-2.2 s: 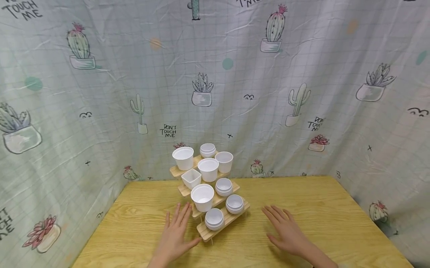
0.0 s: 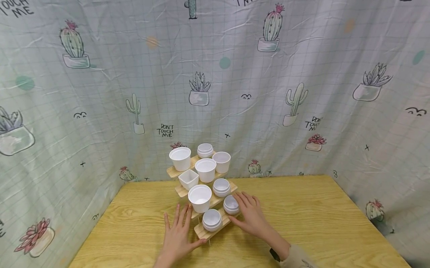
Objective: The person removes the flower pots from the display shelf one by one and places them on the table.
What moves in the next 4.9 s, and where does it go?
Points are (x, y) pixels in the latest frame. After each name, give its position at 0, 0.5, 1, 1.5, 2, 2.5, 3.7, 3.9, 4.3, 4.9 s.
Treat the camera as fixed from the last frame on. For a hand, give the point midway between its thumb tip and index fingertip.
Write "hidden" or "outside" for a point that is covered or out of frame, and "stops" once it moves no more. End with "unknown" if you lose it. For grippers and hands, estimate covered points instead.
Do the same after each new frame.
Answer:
small round white flower pot: (232, 205) (232, 205) (231, 205) (231, 204) (233, 206) (235, 208) (255, 208) (259, 206) (265, 200) (266, 195)
right hand: (230, 206) (227, 204) (226, 205) (226, 205) (228, 205) (230, 207) (251, 208) (255, 206) (261, 201) (261, 194)

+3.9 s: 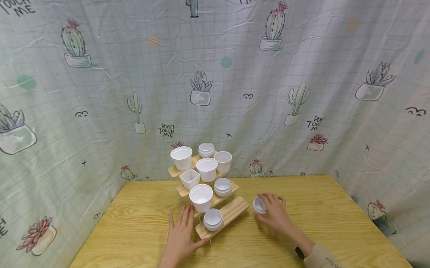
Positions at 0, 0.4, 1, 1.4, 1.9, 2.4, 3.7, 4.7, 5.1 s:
small round white flower pot: (261, 205) (266, 200) (267, 195) (267, 193) (268, 193) stops
right hand: (256, 206) (262, 201) (262, 194) (261, 192) (262, 191) (264, 191) (262, 193) (238, 215) (228, 222)

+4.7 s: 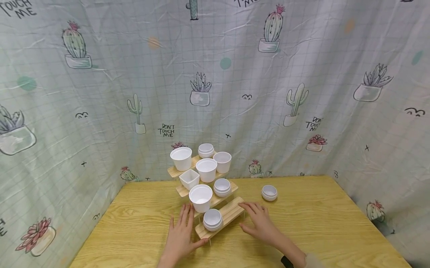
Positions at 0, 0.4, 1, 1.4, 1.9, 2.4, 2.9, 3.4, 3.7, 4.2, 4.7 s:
right hand: (238, 215) (228, 222) (215, 226) (210, 225) (206, 221) (207, 221) (207, 221) (207, 222) (207, 222) (210, 224) (214, 225)

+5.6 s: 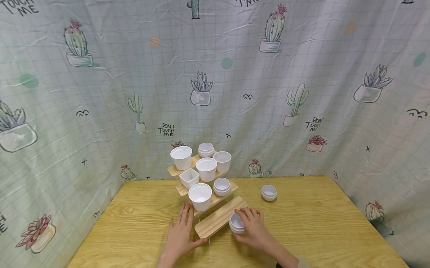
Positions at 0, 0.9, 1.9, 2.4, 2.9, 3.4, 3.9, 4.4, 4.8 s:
small round white flower pot: (238, 223) (261, 212) (282, 202) (287, 196) stops
right hand: (233, 224) (256, 212) (277, 202) (282, 195) (282, 192) stops

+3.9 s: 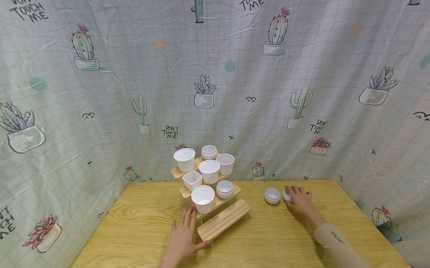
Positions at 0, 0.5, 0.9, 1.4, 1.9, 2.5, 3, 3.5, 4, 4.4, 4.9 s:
right hand: (285, 195) (285, 195) (285, 195) (279, 194) (269, 194) (246, 193) (232, 193) (223, 192) (219, 190) stops

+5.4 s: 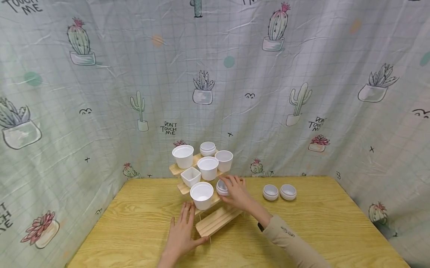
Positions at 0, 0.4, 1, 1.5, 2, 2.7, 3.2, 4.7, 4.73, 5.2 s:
small round white flower pot: (224, 188) (229, 191) (247, 198) (265, 200) (280, 203) (299, 197) (304, 194) stops
right hand: (218, 187) (223, 190) (242, 199) (260, 201) (276, 204) (294, 198) (300, 193) stops

